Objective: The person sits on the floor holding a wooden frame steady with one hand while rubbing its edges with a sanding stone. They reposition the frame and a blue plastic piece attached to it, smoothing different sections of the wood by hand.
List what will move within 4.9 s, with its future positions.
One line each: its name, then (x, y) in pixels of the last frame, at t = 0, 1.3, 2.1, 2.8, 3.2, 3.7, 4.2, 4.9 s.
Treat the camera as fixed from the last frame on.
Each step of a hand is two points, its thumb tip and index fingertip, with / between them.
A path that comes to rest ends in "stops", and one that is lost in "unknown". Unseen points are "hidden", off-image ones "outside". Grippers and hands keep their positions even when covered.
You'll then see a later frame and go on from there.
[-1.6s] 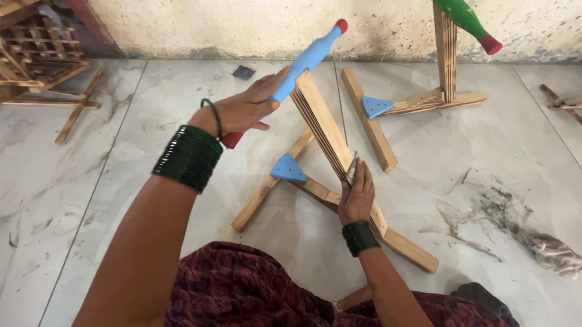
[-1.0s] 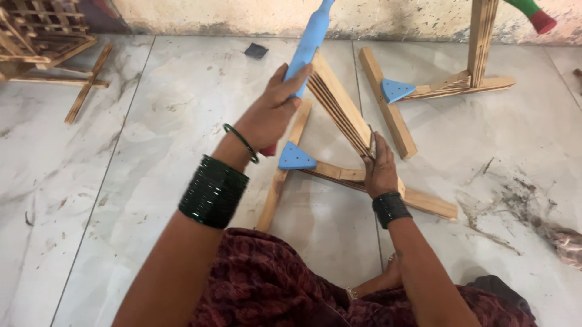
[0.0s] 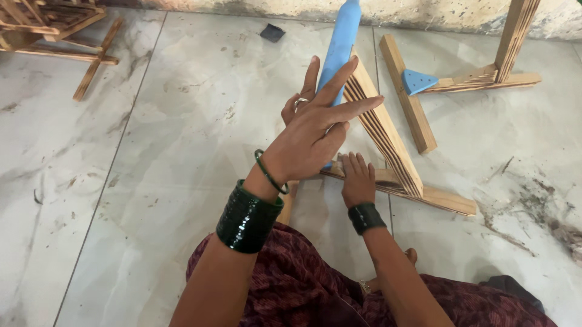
wooden walker frame with blue handle: (382, 132) (393, 129) (387, 130) (387, 131) (386, 129) stops
small grey sanding pad: (350, 163) (364, 174) (368, 187) (363, 181) (363, 186) (365, 187) hidden hidden
left hand: (338, 125)/(378, 103) (320, 133)/(357, 135) (313, 135)/(337, 139) (312, 136)/(334, 141) (312, 136)/(336, 140) (317, 133)/(337, 138) (320, 130)/(342, 135) (324, 136)/(340, 145)
right hand: (349, 173)/(344, 154) (360, 175)/(362, 161) (366, 194)/(365, 177) (358, 188)/(357, 173) (360, 195)/(359, 179) (364, 194)/(360, 178) (335, 191)/(324, 167) (274, 198)/(275, 182)

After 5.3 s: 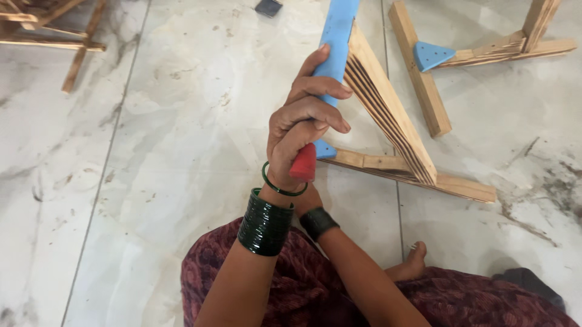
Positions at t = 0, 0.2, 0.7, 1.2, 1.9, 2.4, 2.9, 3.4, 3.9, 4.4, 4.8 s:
small grey sanding pad: hidden hidden hidden hidden hidden hidden (388, 160) (365, 56) (354, 68) (412, 147) (350, 60)
left hand: (318, 129)/(339, 135) (316, 128)/(338, 134) (317, 125)/(341, 128) (317, 126)/(340, 133) (315, 128)/(334, 135) (311, 127)/(332, 130) (322, 118)/(343, 116) (320, 113)/(341, 105) (310, 125)/(328, 119) (313, 116)/(329, 112) (313, 117)/(329, 113)
right hand: (279, 187)/(281, 167) (278, 189)/(279, 167) (280, 182)/(282, 162) (283, 183)/(287, 164) (281, 187)/(281, 165) (279, 178)/(278, 160) (395, 181)/(395, 165) (359, 70)/(369, 30) (336, 87)/(360, 36) (394, 155)/(408, 134) (332, 86)/(358, 29)

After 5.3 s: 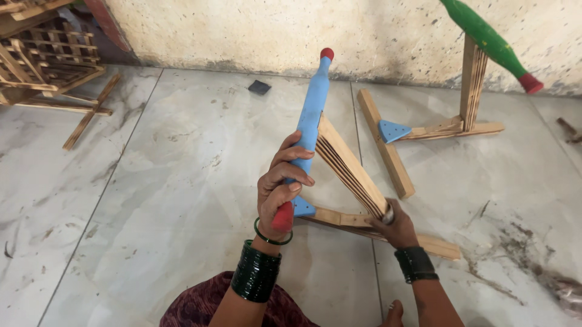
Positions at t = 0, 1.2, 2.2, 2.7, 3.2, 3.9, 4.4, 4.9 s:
small grey sanding pad: (388, 214) (387, 208) (352, 166) (327, 136) hidden hidden hidden hidden
left hand: (295, 189)/(307, 187) (296, 183)/(306, 182) (291, 188)/(302, 185) (286, 190)/(297, 188) (287, 191)/(296, 189) (286, 192)/(295, 191) (287, 186)/(297, 185) (285, 193)/(294, 193)
right hand: (365, 219)/(380, 199) (363, 215)/(378, 195) (387, 195)/(379, 203) (325, 138)/(327, 131) (388, 196)/(379, 199) (360, 175)/(354, 172) (367, 173)/(363, 170) (367, 178)/(360, 177)

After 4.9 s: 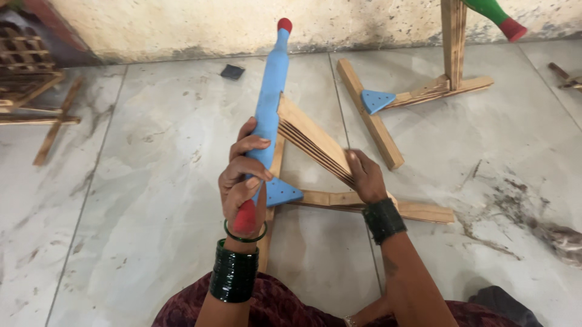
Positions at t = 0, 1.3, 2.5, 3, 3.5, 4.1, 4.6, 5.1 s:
small grey sanding pad: hidden (369, 161) hidden hidden hidden hidden hidden (303, 111)
left hand: (257, 183)/(267, 182) (259, 181)/(269, 176) (254, 180)/(265, 176) (257, 184)/(267, 179) (256, 181)/(268, 176) (261, 179)/(273, 174) (262, 183)/(274, 178) (265, 178)/(276, 167)
right hand: (351, 153)/(345, 153) (373, 150)/(365, 155) (323, 126)/(314, 123) (374, 166)/(366, 166) (317, 127)/(311, 121) (348, 149)/(346, 140) (364, 169)/(361, 158) (317, 121)/(308, 103)

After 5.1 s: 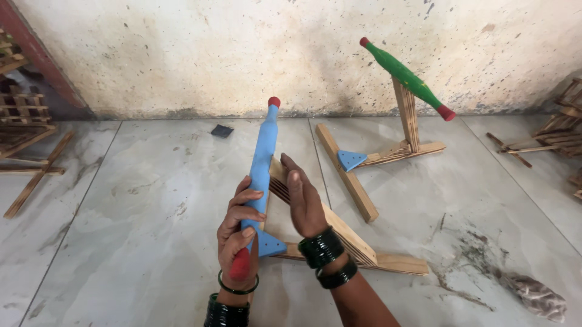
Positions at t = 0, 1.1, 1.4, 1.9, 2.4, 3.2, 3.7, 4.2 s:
small grey sanding pad: (286, 171) hidden hidden hidden hidden hidden (321, 211) hidden
left hand: (252, 232)/(263, 221) (260, 235)/(270, 222) (261, 231)/(271, 219) (251, 232)/(262, 220) (247, 226)/(257, 217) (262, 220)/(272, 198) (257, 224)/(268, 206) (251, 221)/(261, 206)
right hand: (299, 180)/(291, 164) (337, 215)/(334, 198) (359, 223)/(360, 215) (318, 191)/(315, 177) (322, 200)/(318, 184) (340, 190)/(335, 195) (308, 219)/(325, 194) (312, 219)/(305, 183)

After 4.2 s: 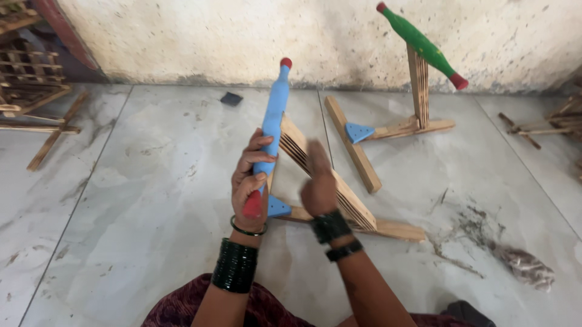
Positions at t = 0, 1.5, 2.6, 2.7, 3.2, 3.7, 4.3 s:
wooden walker frame with blue handle: (326, 178) (324, 176) (310, 179) (313, 178) (324, 176) stops
small grey sanding pad: hidden hidden (332, 208) (345, 216) (319, 189) (354, 211) (360, 223)
left hand: (261, 178)/(271, 164) (251, 180)/(258, 167) (211, 172)/(219, 155) (214, 177)/(221, 162) (238, 185)/(246, 172) (244, 186)/(250, 171) (232, 182)/(239, 172)
right hand: (318, 185)/(313, 150) (345, 216)/(347, 185) (336, 225)/(332, 200) (347, 224)/(346, 203) (328, 211)/(319, 178) (358, 221)/(354, 198) (360, 231)/(358, 210)

